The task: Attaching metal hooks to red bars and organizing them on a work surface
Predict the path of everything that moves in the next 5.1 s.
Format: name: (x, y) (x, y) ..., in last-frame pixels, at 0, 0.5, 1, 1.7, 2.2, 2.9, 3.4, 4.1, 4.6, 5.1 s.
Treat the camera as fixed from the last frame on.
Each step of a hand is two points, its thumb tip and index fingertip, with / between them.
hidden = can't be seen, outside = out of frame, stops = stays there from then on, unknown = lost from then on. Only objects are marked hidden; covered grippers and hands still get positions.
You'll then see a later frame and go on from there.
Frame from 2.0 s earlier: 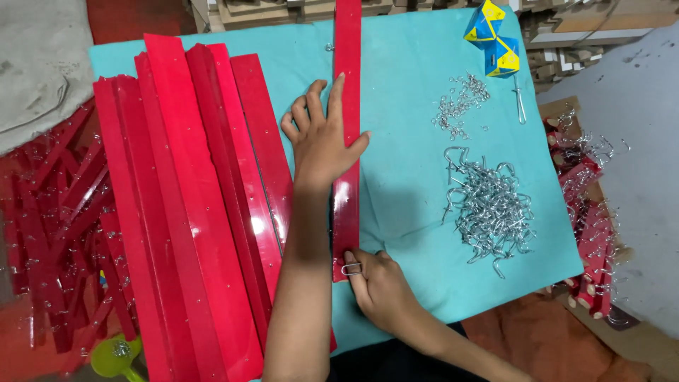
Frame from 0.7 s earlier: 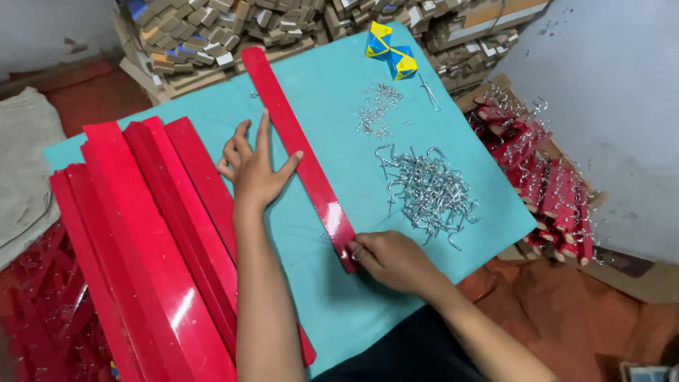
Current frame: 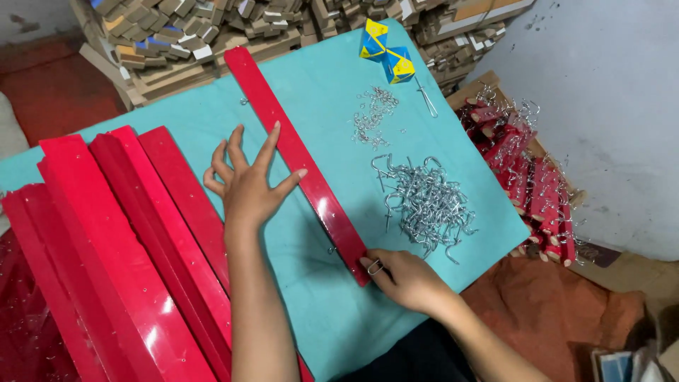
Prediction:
red bar with hooks: (297, 164) (303, 165) (306, 169) (304, 168) (305, 170) (307, 169) (307, 173) (309, 173) (308, 173) (318, 196)
metal hook: (375, 267) (375, 283) stops
metal hook: hidden hidden (355, 211) (348, 215) (354, 220) (353, 217) (339, 217) (347, 218) (343, 223) (349, 239)
left hand: (304, 176)/(279, 129) (304, 178)/(278, 128) (304, 176)/(277, 127) (304, 176)/(277, 128) (304, 177)/(278, 129) (305, 178)/(278, 128) (305, 179)/(278, 129) (306, 179)/(279, 129) (308, 183)/(282, 126) (314, 193)/(291, 139)
right hand: (366, 268)/(362, 265) (401, 224)/(392, 212) (361, 218)/(366, 213) (355, 216)/(361, 215) (347, 221)/(354, 219) (341, 221)/(352, 216) (320, 217)/(336, 206) (353, 221)/(351, 218) (342, 227)/(350, 226) (391, 179)/(395, 170)

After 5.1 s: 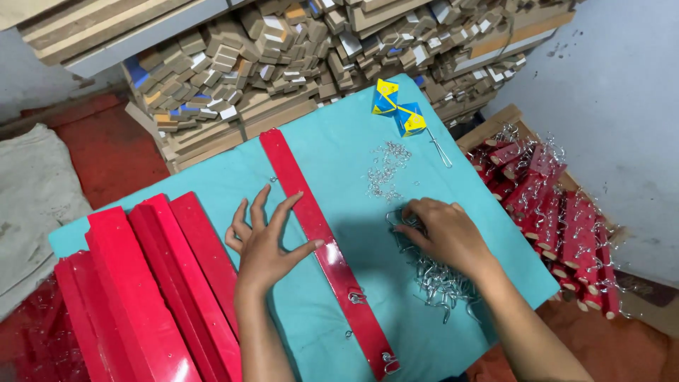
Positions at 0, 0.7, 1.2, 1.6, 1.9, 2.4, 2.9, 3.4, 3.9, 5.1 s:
metal hook: hidden (335, 227) (328, 218) (339, 224) (342, 226) (334, 242) (317, 247) (321, 245) (310, 237) (322, 244)
left hand: (323, 246)/(301, 195) (325, 254)/(293, 186) (327, 253)/(293, 186) (326, 254)/(292, 187) (325, 253)/(292, 186) (326, 253)/(293, 187) (322, 258)/(293, 190) (318, 256)/(293, 190) (320, 254)/(292, 189) (295, 222)/(286, 191)
right hand: (400, 230)/(405, 219) (341, 234)/(335, 228) (328, 226)/(327, 224) (322, 232)/(324, 229) (328, 232)/(334, 235) (321, 238)/(330, 238) (322, 246)/(319, 245) (318, 246)/(313, 243) (315, 240)/(308, 224) (374, 189)/(375, 188)

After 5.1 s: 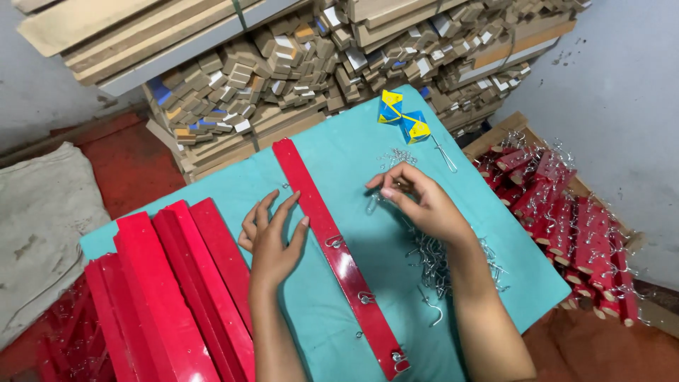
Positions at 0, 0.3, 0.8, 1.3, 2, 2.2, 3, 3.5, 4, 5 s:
metal hook: (375, 198) (331, 199) (323, 179) (323, 180) (313, 188) (308, 190) stops
metal hook: hidden hidden hidden hidden hidden hidden hidden (410, 231) (407, 194) (312, 144)
left hand: (307, 223)/(298, 194) (302, 215)/(298, 189) (309, 223)/(297, 191) (315, 226)/(300, 192) (317, 227)/(301, 193) (317, 226)/(301, 196) (315, 225)/(294, 189) (316, 224)/(295, 189) (315, 224)/(294, 189) (325, 228)/(304, 191)
right hand: (382, 190)/(382, 189) (319, 186)/(315, 169) (310, 182)/(301, 182) (315, 183)/(312, 186) (309, 195)/(312, 191) (307, 195)/(308, 191) (324, 198)/(329, 178) (411, 237)/(412, 230) (408, 198)/(414, 184) (309, 133)/(308, 135)

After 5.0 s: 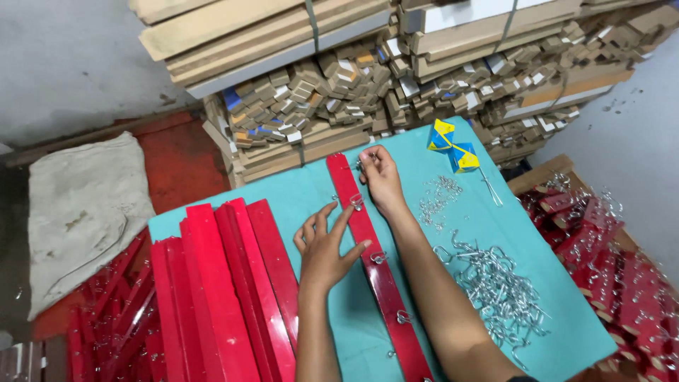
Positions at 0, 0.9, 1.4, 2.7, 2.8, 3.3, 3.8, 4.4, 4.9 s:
red bar with hooks: (379, 267) (375, 259) (376, 260) (368, 266) (370, 275) (410, 254) (656, 319) (641, 282) (571, 244)
metal hook: hidden hidden hidden hidden hidden (446, 381) outside hidden hidden
metal hook: (403, 317) (403, 317) (403, 317) (403, 317) (403, 317) (431, 303) outside hidden hidden
metal hook: (379, 258) (379, 258) (379, 258) (379, 258) (379, 258) (427, 220) outside hidden hidden
metal hook: (356, 202) (356, 202) (356, 202) (356, 202) (356, 202) (434, 150) outside hidden hidden
metal hook: (363, 163) (350, 159) (350, 158) (336, 167) (337, 169) (524, 185) outside hidden hidden
left hand: (369, 246)/(353, 207) (368, 242)/(354, 207) (368, 242)/(354, 209) (364, 247)/(328, 203) (362, 245)/(327, 201) (336, 240)/(332, 206) (477, 316)/(474, 262) (652, 317)/(643, 311) (584, 297)/(547, 274)
right hand: (362, 153)/(361, 154) (357, 147)/(347, 154) (359, 157)/(341, 150) (334, 167)/(334, 159) (338, 170)/(336, 162) (423, 142)/(418, 121) outside outside (609, 250)/(606, 247)

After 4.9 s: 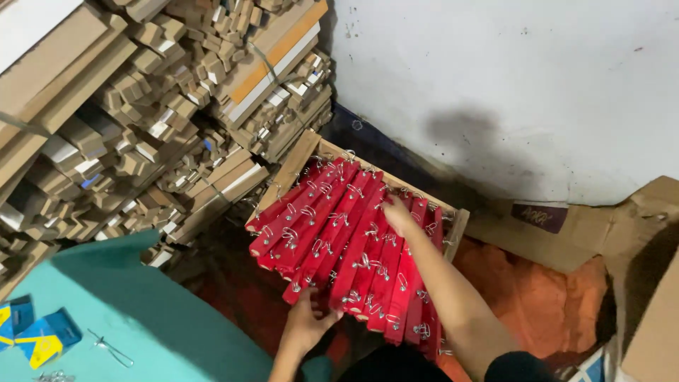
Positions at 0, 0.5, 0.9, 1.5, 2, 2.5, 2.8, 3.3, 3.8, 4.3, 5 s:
left hand: (340, 310)/(317, 291) (336, 302)/(331, 292) (331, 306)/(330, 290) outside outside outside outside outside outside outside outside
right hand: (383, 204)/(387, 195) (369, 212)/(366, 201) (329, 261)/(319, 253) outside outside outside outside outside outside outside outside

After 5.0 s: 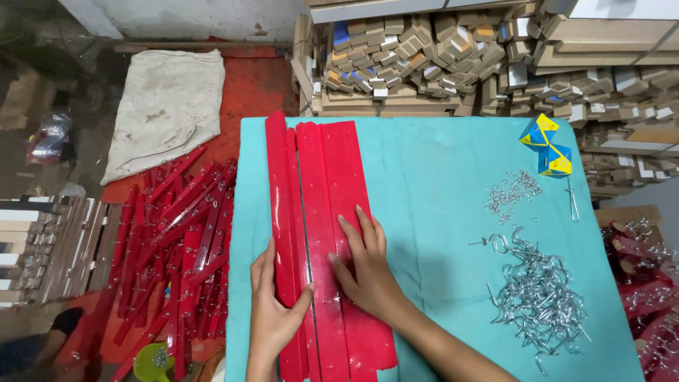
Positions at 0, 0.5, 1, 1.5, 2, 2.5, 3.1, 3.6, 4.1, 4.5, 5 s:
stack of red bars: (310, 253) (307, 255) (309, 255) (319, 255) (327, 255) (328, 253) (322, 247) (323, 247) (332, 242) (328, 243) (318, 235)
plain red bar: (365, 242) (367, 244) (367, 242) (368, 244) (369, 245) (372, 244) (365, 239) (361, 245) (367, 247) (422, 244) (429, 253)
left hand: (311, 285)/(269, 237) (296, 287)/(265, 243) (300, 275)/(267, 232) (316, 288)/(292, 246) (350, 269)/(309, 217) (327, 259)/(293, 218) (339, 264)/(300, 208) (345, 258)/(301, 204) (362, 266)/(297, 199) (372, 264)/(301, 199) (352, 267)/(302, 195)
right hand: (332, 258)/(340, 220) (306, 276)/(307, 240) (315, 276)/(309, 235) (345, 249)/(340, 217) (354, 259)/(343, 227) (355, 251)/(360, 217) (342, 253)/(351, 214) (362, 230)/(365, 211) (360, 236)/(364, 212) (415, 235)/(424, 204) (420, 247)/(428, 218)

